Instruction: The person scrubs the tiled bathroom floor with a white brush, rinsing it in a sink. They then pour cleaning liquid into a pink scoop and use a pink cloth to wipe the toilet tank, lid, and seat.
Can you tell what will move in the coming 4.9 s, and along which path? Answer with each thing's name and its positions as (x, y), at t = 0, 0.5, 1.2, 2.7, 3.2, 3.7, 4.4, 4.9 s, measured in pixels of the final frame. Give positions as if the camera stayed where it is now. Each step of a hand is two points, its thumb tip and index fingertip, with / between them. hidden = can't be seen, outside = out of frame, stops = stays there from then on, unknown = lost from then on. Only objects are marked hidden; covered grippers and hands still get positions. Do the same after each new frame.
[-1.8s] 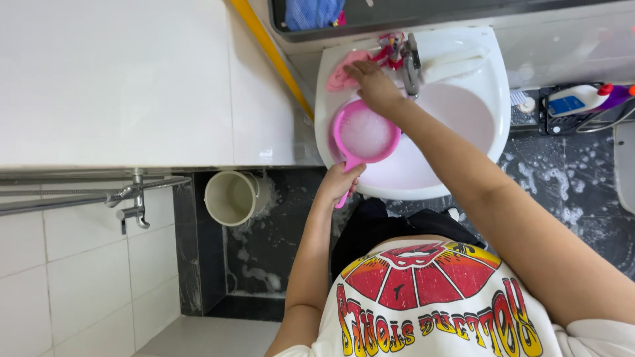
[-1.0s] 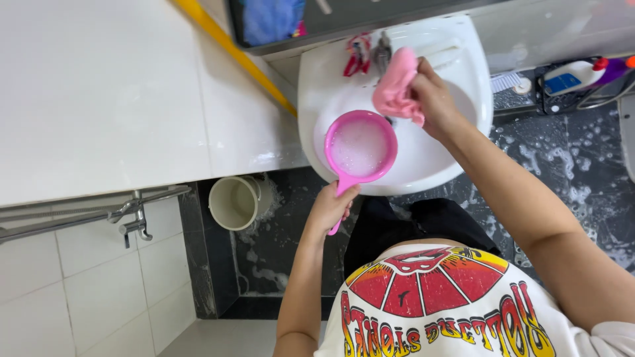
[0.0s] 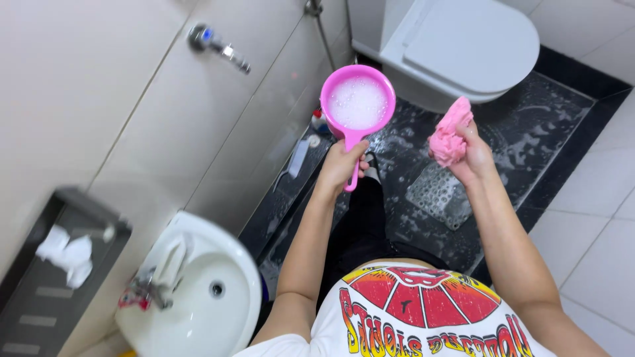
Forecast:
pink plastic scoop: (357, 104) outside outside outside outside outside outside outside
pink cloth: (450, 134) outside outside outside outside outside outside outside
left hand: (366, 142)/(364, 148) (424, 19)/(418, 24) outside outside outside outside outside outside/(437, 6)
right hand: (461, 120)/(456, 105) outside outside outside outside outside outside outside

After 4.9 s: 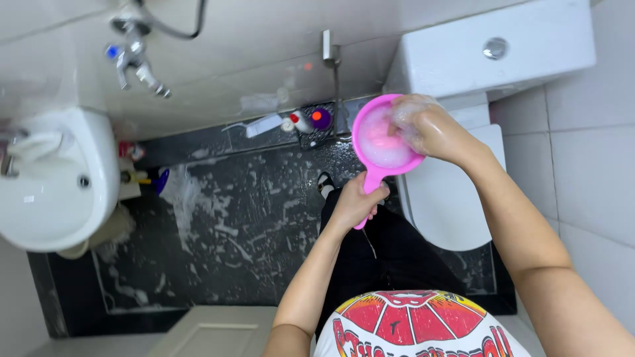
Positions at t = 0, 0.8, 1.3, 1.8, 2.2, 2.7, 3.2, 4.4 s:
pink plastic scoop: (385, 140) (206, 232) (126, 257) (189, 241) (292, 215) (398, 200) (394, 163) (422, 166)
pink cloth: (382, 129) (184, 248) (63, 289) (204, 219) (293, 217) (451, 201) (453, 168) (485, 221)
left hand: (387, 190)/(382, 186) (237, 266)/(237, 265) (157, 285)/(159, 282) (210, 280)/(211, 275) (294, 260)/(293, 255) (386, 236)/(384, 232) (380, 193)/(378, 190) (402, 191)/(402, 188)
right hand: (400, 137)/(392, 132) (182, 246)/(175, 238) (65, 282)/(53, 275) (213, 224)/(209, 220) (306, 216)/(293, 207) (487, 206)/(476, 190) (427, 166)/(454, 161) (472, 214)/(487, 213)

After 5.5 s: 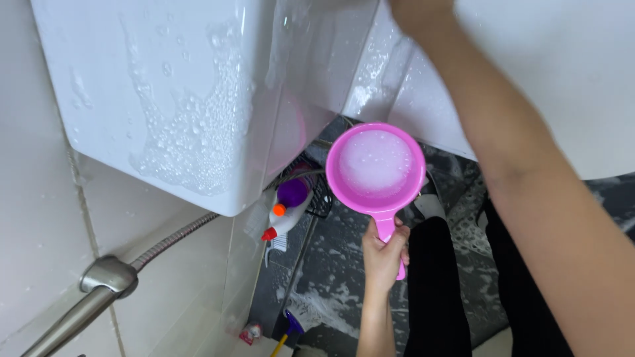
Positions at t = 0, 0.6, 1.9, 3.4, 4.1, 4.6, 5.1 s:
pink plastic scoop: (376, 173) (377, 182) (524, 124) outside outside outside (388, 248)
pink cloth: hidden (502, 57) hidden outside outside outside outside
white toilet lid: (526, 79) (526, 79) (526, 79) (588, 39) outside outside outside
left hand: (404, 231)/(399, 225) (410, 240)/(404, 234) (553, 202)/(544, 196) outside outside outside (408, 339)/(401, 328)
right hand: (402, 8)/(409, 7) (481, 91)/(469, 69) unknown

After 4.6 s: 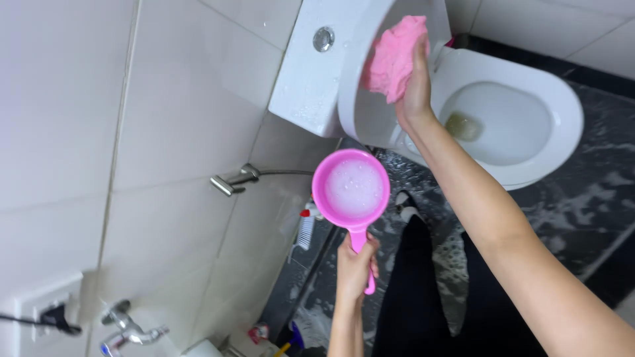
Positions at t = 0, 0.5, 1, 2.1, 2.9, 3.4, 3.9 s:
pink plastic scoop: (351, 192) (381, 188) (401, 173) (401, 183) (434, 147) (460, 141) (467, 140)
pink cloth: (396, 58) (405, 29) (419, 49) (427, 119) (518, 170) (497, 68) (560, 91)
left hand: (376, 243)/(373, 241) (385, 231)/(383, 227) (401, 210)/(397, 206) (401, 215)/(399, 212) (439, 185)/(436, 182) (474, 176)/(470, 174) (493, 174)/(489, 172)
right hand: (410, 48)/(403, 32) (405, 26)/(419, 24) (423, 41)/(429, 40) (421, 132)/(426, 115) (502, 177)/(504, 161) (488, 91)/(488, 67) (549, 111)/(538, 96)

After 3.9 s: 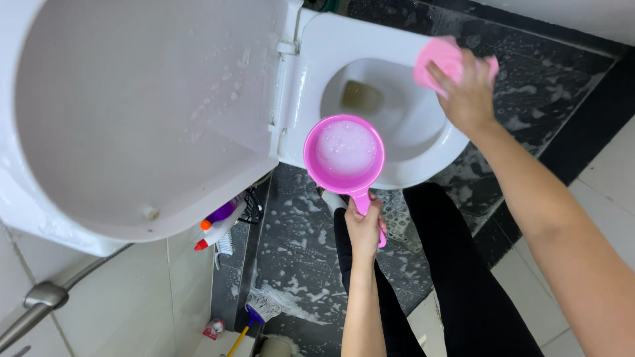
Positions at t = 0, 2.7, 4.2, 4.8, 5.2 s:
pink plastic scoop: (344, 158) (280, 229) (295, 218) (304, 213) (307, 206)
pink cloth: (449, 64) hidden (216, 181) (307, 90) (330, 98)
left hand: (378, 201)/(373, 199) (298, 274)/(296, 269) (308, 250)/(306, 246) (315, 247)/(313, 245) (327, 245)/(324, 243)

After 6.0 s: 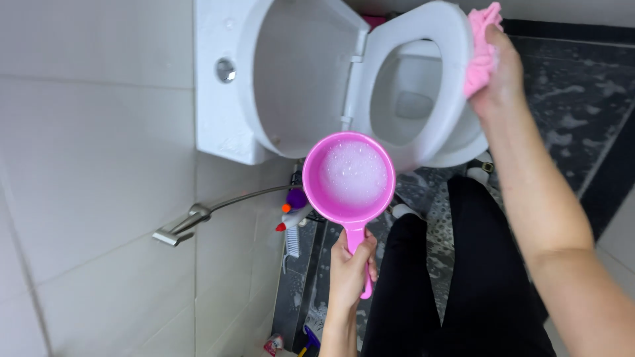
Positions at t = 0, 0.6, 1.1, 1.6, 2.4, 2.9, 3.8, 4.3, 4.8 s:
pink plastic scoop: (349, 182) (332, 203) (335, 205) (347, 193) (341, 178) (337, 197) (356, 184) (395, 145) (411, 133)
pink cloth: (481, 50) (292, 70) (278, 100) (323, 41) (355, 82) (344, 142) (367, 81) (470, 54) (448, 67)
white toilet seat: (412, 87) (303, 98) (297, 90) stops
left hand: (372, 238)/(371, 236) (353, 250)/(351, 246) (353, 247)/(351, 243) (360, 237)/(358, 233) (360, 218)/(358, 214) (355, 236)/(354, 231) (373, 220)/(372, 215) (416, 182)/(414, 178) (442, 164)/(439, 163)
right hand: (490, 29)/(478, 12) (289, 66)/(284, 54) (279, 115)/(281, 105) (336, 26)/(332, 43) (362, 78)/(368, 58) (350, 143)/(346, 136) (367, 87)/(370, 72) (465, 69)/(471, 50) (470, 82)/(454, 75)

